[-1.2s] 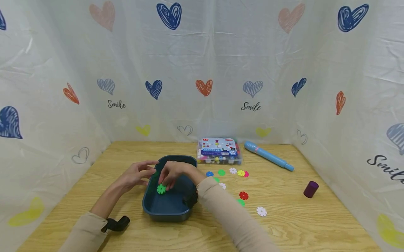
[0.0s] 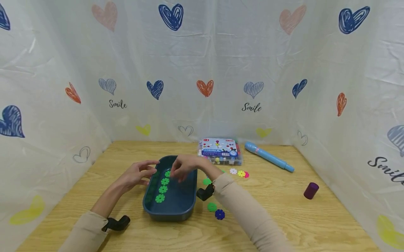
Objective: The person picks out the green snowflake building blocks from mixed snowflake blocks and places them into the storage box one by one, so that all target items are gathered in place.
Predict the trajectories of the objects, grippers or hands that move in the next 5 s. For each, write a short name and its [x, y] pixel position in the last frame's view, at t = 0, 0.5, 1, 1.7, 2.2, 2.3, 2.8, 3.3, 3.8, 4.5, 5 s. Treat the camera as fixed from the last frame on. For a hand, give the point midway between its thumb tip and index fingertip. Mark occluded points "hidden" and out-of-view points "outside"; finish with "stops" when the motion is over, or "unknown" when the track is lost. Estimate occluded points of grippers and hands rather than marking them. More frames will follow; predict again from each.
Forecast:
green snowflake block: [241, 204] [241, 204] [241, 204] [241, 204] [241, 204] [241, 204] [240, 204] [240, 203] [239, 203] [226, 182] [207, 171]
right hand: [169, 178] [196, 175] [223, 186] [239, 201] [240, 206] [241, 206] [241, 206] [240, 205] [239, 202] [225, 181] [206, 169]

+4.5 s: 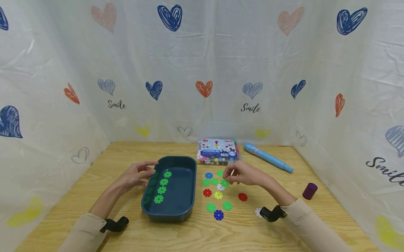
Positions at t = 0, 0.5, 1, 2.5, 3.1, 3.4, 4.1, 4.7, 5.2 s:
green snowflake block: [225, 183] [206, 171] [189, 169] [157, 198] [157, 204] [157, 207] stops
right hand: [224, 181] [205, 170] [187, 166] [154, 195] [153, 201] [153, 201] [179, 178] [212, 183] [226, 195]

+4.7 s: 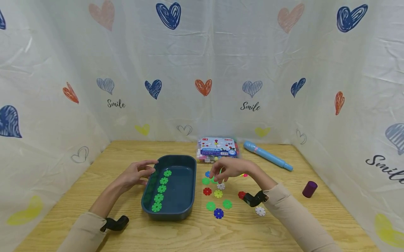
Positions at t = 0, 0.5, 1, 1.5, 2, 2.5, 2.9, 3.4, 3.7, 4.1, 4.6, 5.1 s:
green snowflake block: [227, 204] [227, 204] [227, 204] [227, 204] [228, 203] [229, 201] [229, 194] [220, 176] [213, 170] [203, 165] [190, 161] [181, 165]
right hand: [211, 181] [225, 194] [226, 205] [225, 206] [227, 206] [228, 201] [228, 192] [218, 174] [211, 168] [200, 162] [189, 159] [178, 162]

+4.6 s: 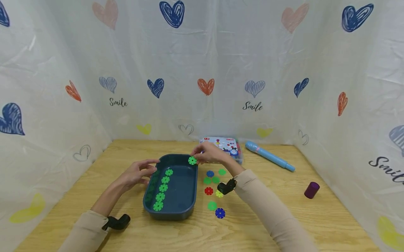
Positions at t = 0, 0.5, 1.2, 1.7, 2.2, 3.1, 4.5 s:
green snowflake block: [193, 160] [183, 164] [180, 168] [181, 169] stops
right hand: [191, 158] [180, 161] [177, 165] [177, 166] [180, 162] [212, 168] [215, 182]

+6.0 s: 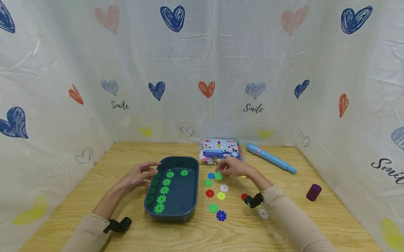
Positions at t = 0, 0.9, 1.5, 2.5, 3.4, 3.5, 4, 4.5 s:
green snowflake block: [218, 176] [206, 164] [192, 165] [182, 173] [182, 177] stops
right hand: [217, 174] [204, 163] [190, 163] [179, 171] [180, 176] [180, 176] [180, 169] [194, 165]

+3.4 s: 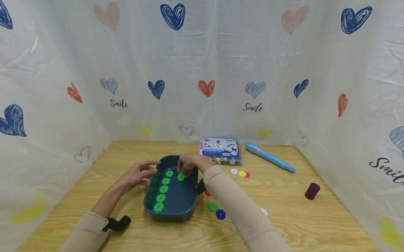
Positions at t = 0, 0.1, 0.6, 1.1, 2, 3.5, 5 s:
green snowflake block: [223, 173] [223, 173] [223, 173] [223, 173] [223, 173] [223, 175] [212, 166]
right hand: [179, 175] [180, 175] [180, 168] [193, 164] [222, 170] [222, 177] [211, 165]

